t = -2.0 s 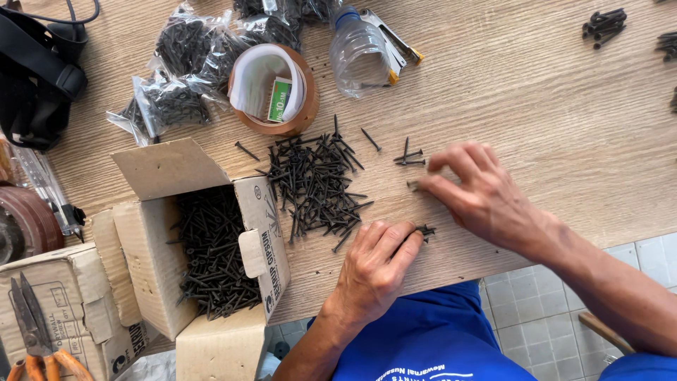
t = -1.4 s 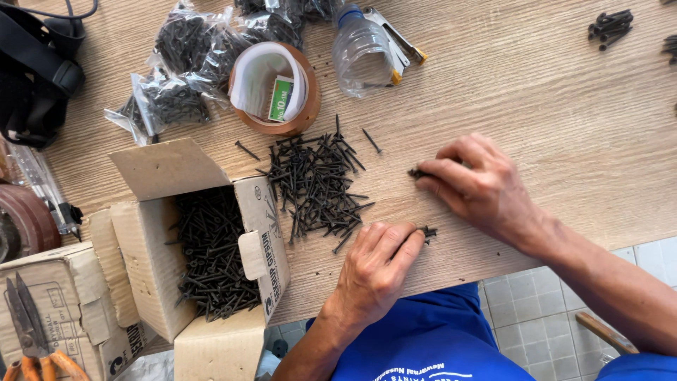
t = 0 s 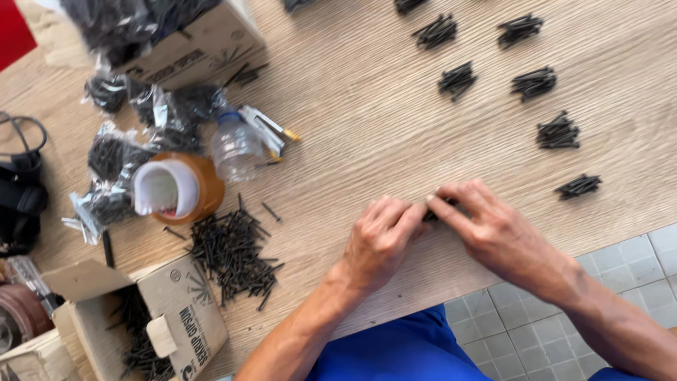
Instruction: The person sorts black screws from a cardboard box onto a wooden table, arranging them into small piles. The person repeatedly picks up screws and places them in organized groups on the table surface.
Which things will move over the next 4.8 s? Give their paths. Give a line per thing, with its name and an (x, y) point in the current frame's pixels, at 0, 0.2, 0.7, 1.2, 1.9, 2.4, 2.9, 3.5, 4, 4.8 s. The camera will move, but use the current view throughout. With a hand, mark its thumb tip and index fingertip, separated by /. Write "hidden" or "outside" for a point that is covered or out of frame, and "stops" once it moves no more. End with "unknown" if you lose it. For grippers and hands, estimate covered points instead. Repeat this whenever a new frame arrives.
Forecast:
small bunch of black screws: (434, 211) (463, 167) (474, 130) (473, 131) (471, 126) stops
small bunch of black screws: hidden hidden hidden hidden hidden (289, 224) (309, 227) (311, 249) (300, 303) (305, 294)
left hand: (430, 220)/(425, 208) (467, 178)/(447, 173) (475, 138)/(464, 122) (473, 149)/(459, 120) (243, 255)/(236, 243) (246, 259)/(238, 247) (283, 237)/(283, 212) (296, 263)/(299, 248) (288, 314)/(298, 299) (293, 297)/(303, 287)
right hand: (459, 217)/(430, 199) (472, 172)/(459, 155) (488, 125)/(470, 116) (481, 152)/(471, 118) (269, 234)/(260, 213) (292, 232)/(276, 218) (311, 234)/(295, 215) (319, 253)/(303, 236) (284, 275)/(274, 263) (347, 220)/(345, 224)

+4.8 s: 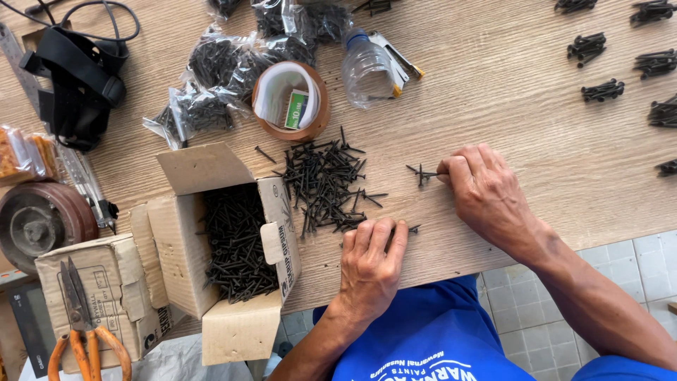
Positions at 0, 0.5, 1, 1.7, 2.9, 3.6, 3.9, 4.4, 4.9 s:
left hand: (393, 231)/(403, 223) (396, 229)/(405, 221) (401, 240)/(409, 231) (410, 245)/(413, 239) stops
right hand: (449, 168)/(446, 171) (442, 192)/(440, 195) (423, 222)/(426, 224) (420, 203)/(429, 205) (422, 189)/(421, 178) (365, 203)/(361, 203) (406, 188)/(407, 180) (431, 216)/(442, 210) (427, 201)/(428, 205)

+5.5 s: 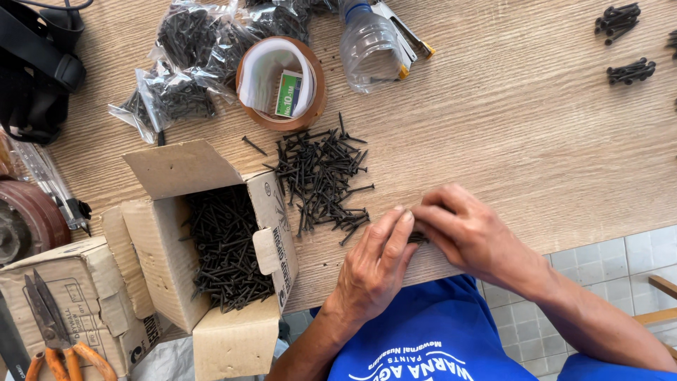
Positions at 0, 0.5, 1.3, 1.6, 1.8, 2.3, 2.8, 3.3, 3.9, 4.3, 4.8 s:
small bunch of black screws: (416, 235) (421, 236) (502, 201) (544, 187) (572, 179) (641, 118) (638, 118) (631, 116) stops
small bunch of black screws: hidden hidden hidden hidden hidden hidden hidden hidden hidden (405, 160) (425, 172)
left hand: (417, 241)/(409, 218) (414, 247)/(417, 218) (492, 214)/(505, 202) (536, 203)/(550, 189) (561, 191)/(574, 177) (638, 124)/(652, 95) (627, 134)/(635, 106) (556, 164)/(569, 149) (341, 190)/(331, 164) (350, 197)/(342, 172) (370, 199)/(370, 190)
right hand: (419, 226)/(412, 211) (430, 240)/(419, 221) (510, 211)/(501, 190) (561, 198)/(544, 180) (587, 189)/(563, 174) (646, 119)/(632, 111) (628, 132)/(634, 108) (556, 179)/(559, 154) (348, 172)/(340, 156) (413, 165)/(407, 154) (436, 178)/(424, 166)

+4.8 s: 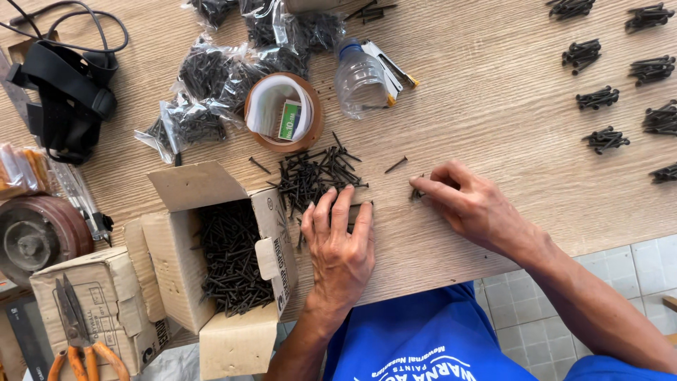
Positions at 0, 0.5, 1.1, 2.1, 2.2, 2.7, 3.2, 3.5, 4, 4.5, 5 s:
small bunch of black screws: (419, 190) (395, 185) (401, 205) (410, 216) stops
left hand: (368, 215)/(368, 206) (373, 223)/(379, 211) (373, 214)/(388, 197) (399, 221)/(405, 201) (397, 224)/(407, 206) (401, 230)/(405, 227) (399, 231)/(403, 227) (400, 230)/(404, 227) (401, 230)/(404, 227) (401, 231)/(404, 227) (396, 228)/(403, 225)
right hand: (430, 195)/(417, 184) (403, 188)/(400, 189) (416, 204)/(408, 198) (416, 218)/(407, 211) (417, 220)/(406, 211) (383, 176)/(373, 169) (390, 161)/(384, 155) (415, 177)/(409, 145) (433, 176)/(427, 159) (449, 164)/(448, 157) (446, 172)/(442, 162)

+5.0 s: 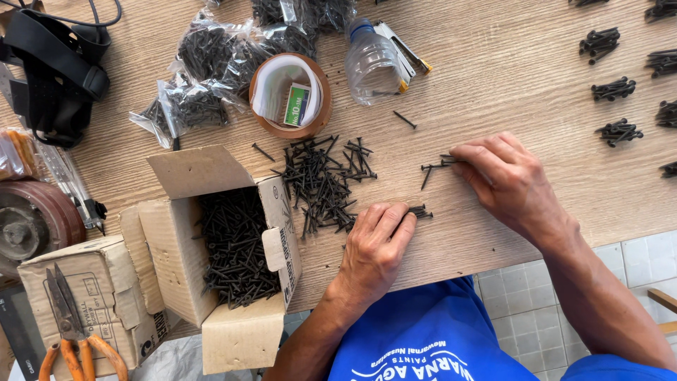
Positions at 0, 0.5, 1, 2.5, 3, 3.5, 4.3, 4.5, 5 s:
small bunch of black screws: (418, 212) (418, 213) (418, 212) (416, 210) (425, 213) (537, 207) (620, 178) (622, 178) (630, 181)
left hand: (404, 219)/(412, 216) (409, 222)/(413, 219) (409, 223)/(413, 219) (406, 220)/(413, 219) (411, 220)/(416, 212) (514, 212)/(539, 185) (622, 187)/(629, 153) (625, 189)/(631, 156) (582, 205)/(590, 176)
right hand: (455, 162)/(452, 152) (434, 167)/(425, 161) (454, 177)/(455, 175) (414, 191)/(406, 191) (425, 224)/(421, 204) (549, 212)/(537, 193) (633, 184)/(620, 165) (629, 185)/(622, 166) (598, 192)/(604, 167)

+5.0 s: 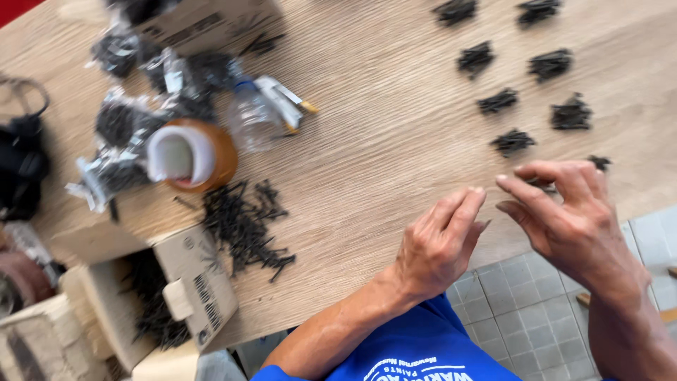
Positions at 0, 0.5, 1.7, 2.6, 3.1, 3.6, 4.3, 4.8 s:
few loose black screws: hidden hidden hidden hidden hidden (275, 200) (353, 229) (352, 239)
left hand: (482, 220)/(480, 192) (270, 237)/(263, 226) (519, 230)/(526, 171) (530, 203)/(529, 172) (377, 222)/(368, 197) (259, 232)/(252, 221) (331, 248)/(331, 235) (336, 256)/(340, 258)
right hand: (503, 202)/(500, 178) (292, 204)/(283, 195) (560, 216)/(537, 208) (562, 199)/(552, 196) (402, 212)/(389, 198) (284, 193)/(270, 193) (366, 244)/(358, 224) (370, 240)/(367, 237)

